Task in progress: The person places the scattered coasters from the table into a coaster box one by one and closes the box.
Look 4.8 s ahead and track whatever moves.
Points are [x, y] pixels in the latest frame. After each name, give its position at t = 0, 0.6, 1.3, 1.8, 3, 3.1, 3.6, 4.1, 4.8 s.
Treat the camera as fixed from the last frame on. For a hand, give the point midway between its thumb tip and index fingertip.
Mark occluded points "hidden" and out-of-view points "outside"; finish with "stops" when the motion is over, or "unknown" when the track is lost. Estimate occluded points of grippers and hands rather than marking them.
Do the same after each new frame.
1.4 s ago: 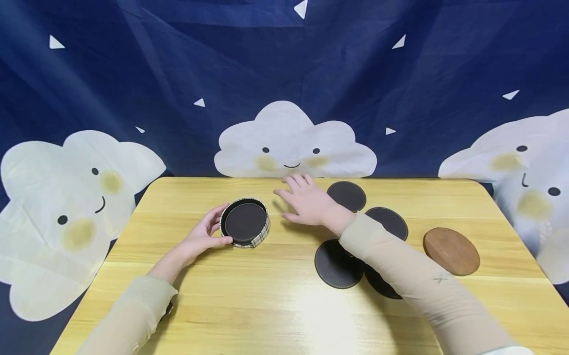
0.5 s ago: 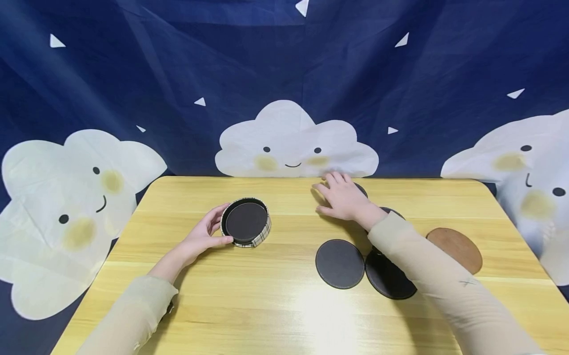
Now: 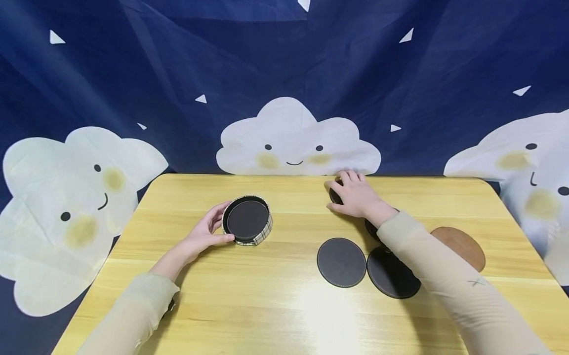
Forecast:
dark round coaster: [343, 193] [342, 193] [340, 192] [339, 192] [297, 194] [293, 196] [273, 202] [254, 210] [242, 217]
right hand: [326, 195] [328, 194] [328, 194] [327, 195] [285, 200] [281, 201] [261, 209] [244, 218] [230, 226]

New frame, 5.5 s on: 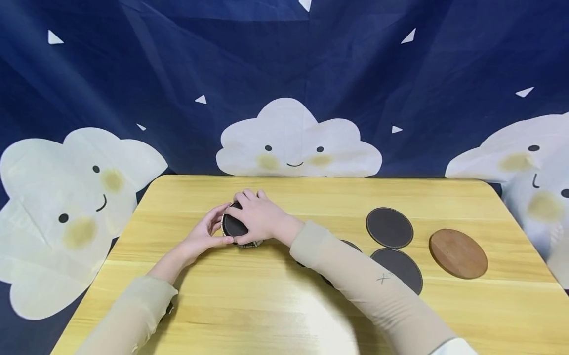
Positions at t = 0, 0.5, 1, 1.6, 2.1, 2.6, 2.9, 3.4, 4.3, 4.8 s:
dark round coaster: [345, 252] [345, 252] [345, 252] [345, 252] [345, 252] [345, 252] [345, 252] [345, 252] [345, 252] [346, 270]
right hand: [227, 227] [227, 228] [227, 228] [229, 232] [236, 237] [252, 254] [268, 261] [294, 269] [324, 275] [325, 272]

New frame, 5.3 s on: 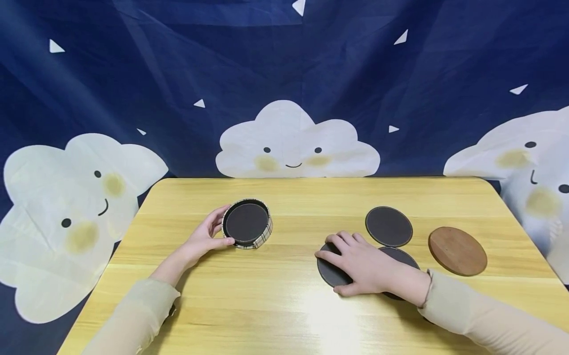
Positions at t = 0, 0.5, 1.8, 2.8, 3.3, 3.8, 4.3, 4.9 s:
dark round coaster: [337, 264] [334, 260] [298, 232] [260, 217] [246, 218] [243, 221] stops
right hand: [324, 272] [321, 271] [285, 241] [250, 226] [235, 224] [232, 227] stops

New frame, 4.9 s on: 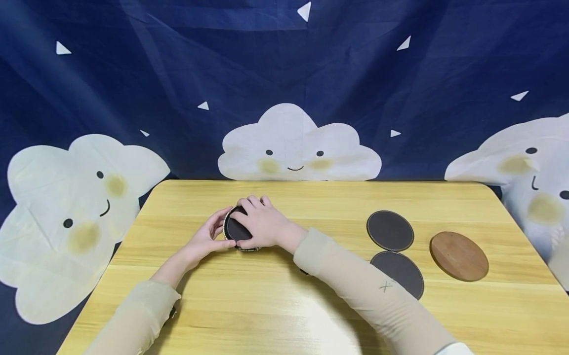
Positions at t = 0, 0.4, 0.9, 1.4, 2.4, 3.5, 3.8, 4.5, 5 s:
right hand: [231, 231] [231, 233] [241, 232] [263, 231] [319, 231] [368, 225] stops

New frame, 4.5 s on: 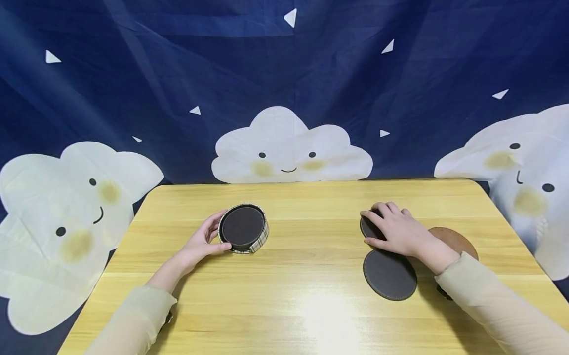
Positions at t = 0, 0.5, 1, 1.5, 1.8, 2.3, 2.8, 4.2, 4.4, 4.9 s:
dark round coaster: [378, 226] [377, 226] [376, 225] [363, 221] [352, 217] [328, 215] [301, 212] [244, 221] [241, 223] [236, 227]
right hand: [362, 227] [362, 226] [362, 226] [350, 222] [340, 220] [315, 218] [287, 216] [230, 228] [227, 230] [225, 233]

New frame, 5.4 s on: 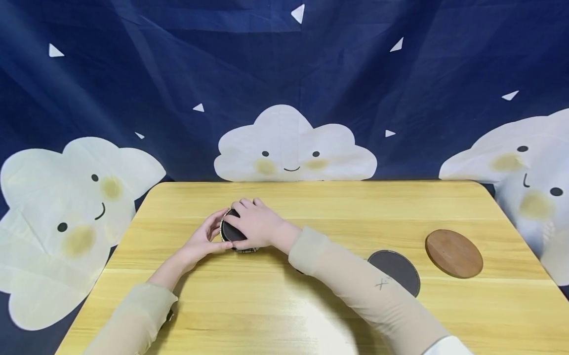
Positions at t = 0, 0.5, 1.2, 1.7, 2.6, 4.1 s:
right hand: [225, 234] [226, 233] [229, 234] [242, 235] [301, 242] [370, 270]

